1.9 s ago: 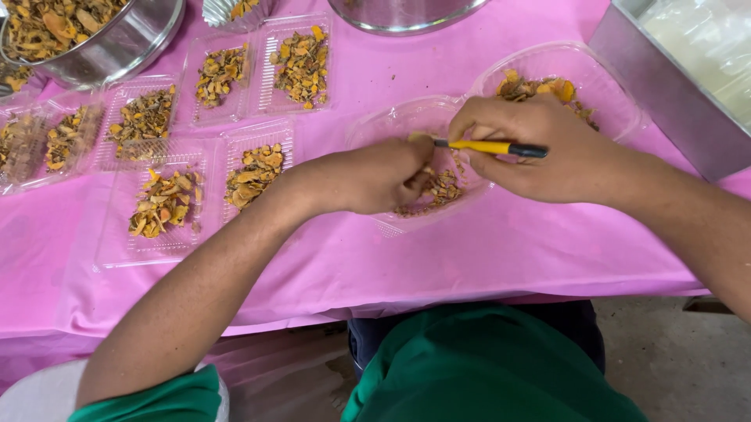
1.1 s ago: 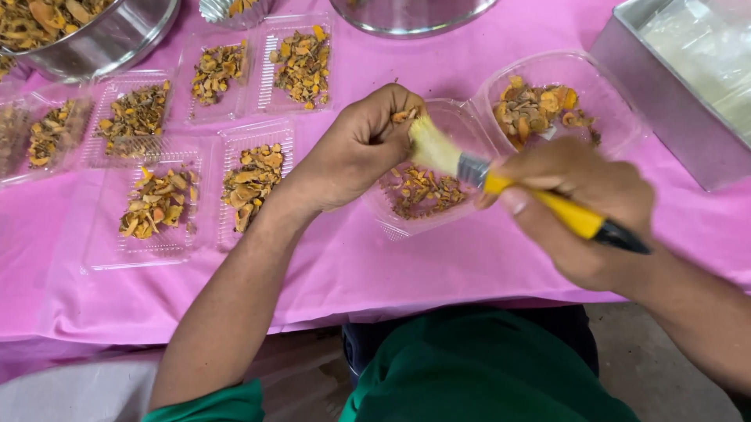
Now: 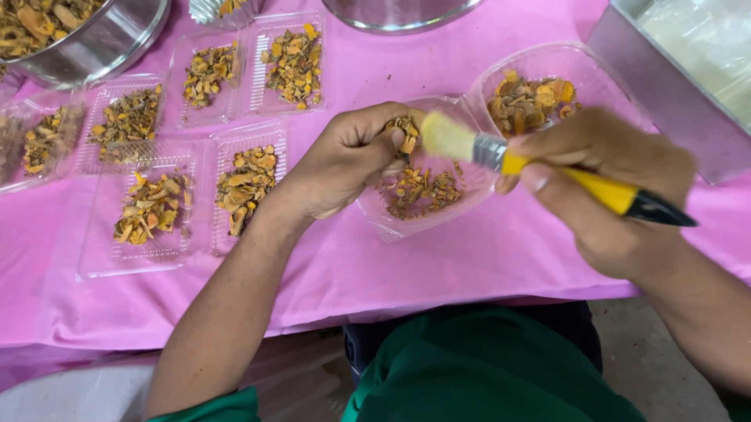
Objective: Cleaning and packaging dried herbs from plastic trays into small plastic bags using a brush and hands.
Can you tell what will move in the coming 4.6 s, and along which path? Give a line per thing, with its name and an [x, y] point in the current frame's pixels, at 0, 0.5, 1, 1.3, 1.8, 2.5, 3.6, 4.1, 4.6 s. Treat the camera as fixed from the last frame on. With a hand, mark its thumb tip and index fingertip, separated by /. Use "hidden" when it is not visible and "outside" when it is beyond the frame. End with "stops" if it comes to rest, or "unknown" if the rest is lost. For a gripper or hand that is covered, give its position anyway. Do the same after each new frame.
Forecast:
yellow-handled paintbrush: [547, 171] [521, 178] [545, 170] [548, 175] [490, 212] [561, 161] [529, 208] [534, 204] [435, 154]
bunch of dried herb slices: [405, 131] [406, 133] [406, 122] [402, 112] [403, 110] [425, 142] [557, 54] hidden hidden
left hand: [407, 134]/[435, 130] [413, 133]/[429, 147] [408, 121]/[431, 128] [404, 115]/[425, 120] [397, 115]/[424, 104] [423, 158]/[425, 163] [553, 62]/[539, 81] [424, 67]/[417, 46] [367, 115]/[385, 118]
right hand: [522, 162]/[519, 143] [511, 175]/[505, 159] [530, 170]/[509, 162] [538, 171]/[543, 152] [485, 215]/[486, 194] [546, 151]/[543, 147] [519, 213]/[522, 189] [521, 212]/[520, 186] [427, 172]/[405, 162]

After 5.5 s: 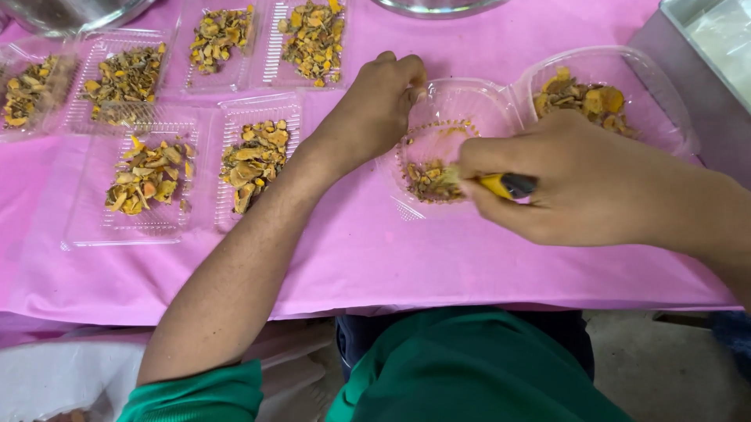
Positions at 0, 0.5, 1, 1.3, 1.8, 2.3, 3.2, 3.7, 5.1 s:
yellow-handled paintbrush: [488, 181] [459, 136] [528, 121] [525, 130] [530, 135] [529, 137] [527, 142] [547, 133] [576, 121]
bunch of dried herb slices: hidden hidden hidden [437, 181] [448, 183] [447, 183] [451, 189] [460, 155] [431, 127]
left hand: [406, 94]/[419, 100] [402, 97]/[415, 102] [429, 177]/[414, 176] [423, 197]/[402, 182] [402, 196]/[398, 214] [408, 193]/[409, 208] [403, 202]/[407, 214] [422, 167]/[428, 177] [435, 122]/[456, 121]
right hand: [475, 186]/[499, 191] [428, 147]/[470, 164] [498, 120]/[509, 145] [498, 128]/[526, 154] [505, 134]/[524, 160] [506, 136]/[523, 162] [498, 140]/[519, 164] [517, 130]/[522, 142] [576, 106]/[560, 83]

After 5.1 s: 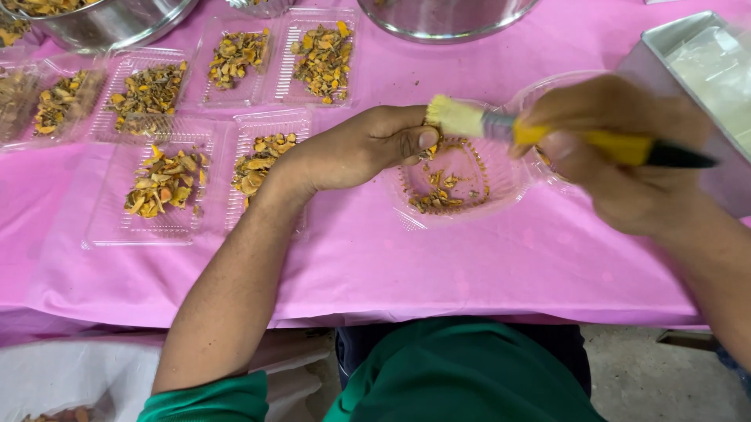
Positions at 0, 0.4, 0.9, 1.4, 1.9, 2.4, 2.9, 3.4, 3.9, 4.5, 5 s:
yellow-handled paintbrush: [561, 137] [558, 151] [579, 116] [527, 160] [546, 154] [594, 124] [571, 135] [600, 122] [612, 115] [588, 134] [577, 137]
bunch of dried herb slices: [431, 141] [429, 128] [428, 95] [418, 86] [427, 95] [435, 107] [439, 112] [437, 111] [450, 127] [438, 113] [435, 99]
left hand: [434, 136]/[454, 136] [433, 130]/[448, 148] [429, 95]/[418, 121] [419, 85]/[412, 115] [427, 97]/[429, 121] [437, 107]/[425, 135] [441, 116]/[441, 139] [439, 115]/[427, 142] [454, 128]/[438, 155] [442, 116]/[438, 135] [436, 104]/[438, 127]
right hand: [560, 124]/[546, 103] [558, 127]/[537, 114] [581, 109]/[569, 94] [529, 150]/[517, 145] [541, 153]/[535, 135] [597, 101]/[584, 97] [578, 117]/[559, 102] [605, 102]/[582, 101] [620, 99]/[589, 82] [586, 115]/[567, 102] [567, 130]/[556, 110]

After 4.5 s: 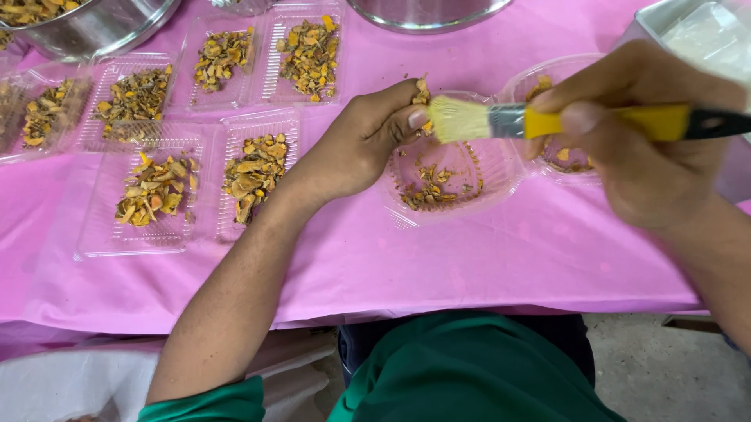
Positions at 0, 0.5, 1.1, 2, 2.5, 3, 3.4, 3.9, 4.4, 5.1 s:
yellow-handled paintbrush: [577, 121] [566, 125] [476, 216] [585, 203] [549, 173] [513, 143] [484, 119] [477, 135] [479, 161] [470, 134]
bunch of dried herb slices: [422, 105] [418, 91] [513, 36] hidden hidden hidden hidden hidden hidden hidden
left hand: [425, 108]/[423, 128] [419, 96]/[423, 120] [518, 40]/[497, 71] [405, 77]/[406, 68] [395, 112]/[395, 93] [390, 105]/[383, 103] [369, 124]/[389, 118] [362, 126]/[383, 113] [366, 120]/[383, 115] [373, 120]/[384, 113]
right hand: [574, 101]/[555, 88] [555, 117]/[543, 98] [466, 214]/[456, 209] [574, 217]/[583, 229] unknown

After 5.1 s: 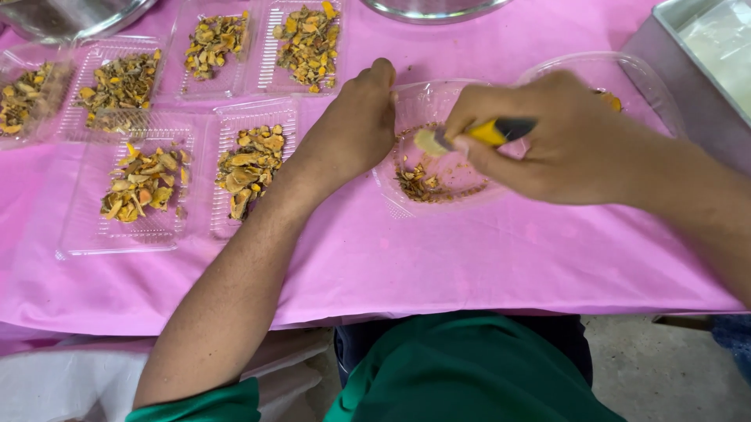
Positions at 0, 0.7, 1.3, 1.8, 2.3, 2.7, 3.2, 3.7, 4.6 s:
yellow-handled paintbrush: [476, 135] [480, 129] [481, 139] [489, 121] [482, 136] [477, 143] [471, 146] [530, 82] [577, 99]
bunch of dried herb slices: [413, 183] [413, 183] [413, 183] [427, 187] [428, 184] [429, 185] [430, 187] [453, 134] [418, 79]
left hand: [372, 116]/[384, 109] [393, 97]/[387, 105] [395, 95]/[389, 101] [411, 173]/[399, 183] [403, 188]/[400, 182] [392, 189]/[432, 167] [399, 188]/[402, 198] [423, 155]/[423, 148] [413, 81]/[402, 88]
right hand: [463, 145]/[453, 146] [464, 134]/[461, 140] [461, 147]/[453, 149] [480, 124]/[483, 141] [469, 134]/[476, 150] [467, 147]/[475, 155] [466, 150]/[472, 161] [517, 73]/[499, 80] [557, 83]/[542, 83]

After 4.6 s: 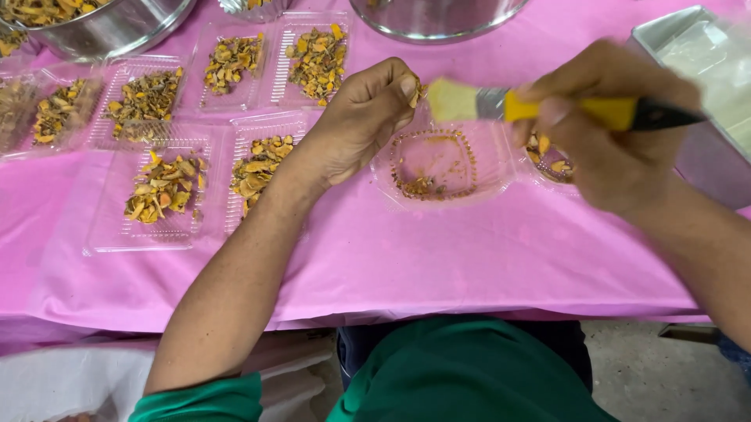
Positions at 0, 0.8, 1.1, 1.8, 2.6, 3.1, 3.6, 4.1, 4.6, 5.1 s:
yellow-handled paintbrush: [559, 108] [547, 121] [569, 98] [606, 53] [558, 102] [571, 97] [480, 184] [473, 189] [508, 129] [453, 172]
bunch of dried herb slices: [419, 91] [421, 84] [421, 84] [448, 134] [431, 122] [417, 99] [480, 31] hidden hidden hidden
left hand: [415, 94]/[405, 99] [412, 79]/[417, 81] [414, 77]/[407, 90] [450, 126]/[438, 139] [444, 137]/[429, 141] [426, 95]/[412, 113] [484, 39]/[465, 65] [550, 83]/[597, 65] [397, 98]/[401, 99] [385, 111]/[392, 106]
right hand: [541, 94]/[528, 95] [554, 123]/[541, 98] [582, 84]/[564, 75] [621, 56]/[601, 65] [550, 105]/[521, 105] [572, 89]/[562, 110] [477, 198]/[458, 178] [472, 193]/[462, 183] [497, 137]/[482, 142] [449, 187]/[426, 174]

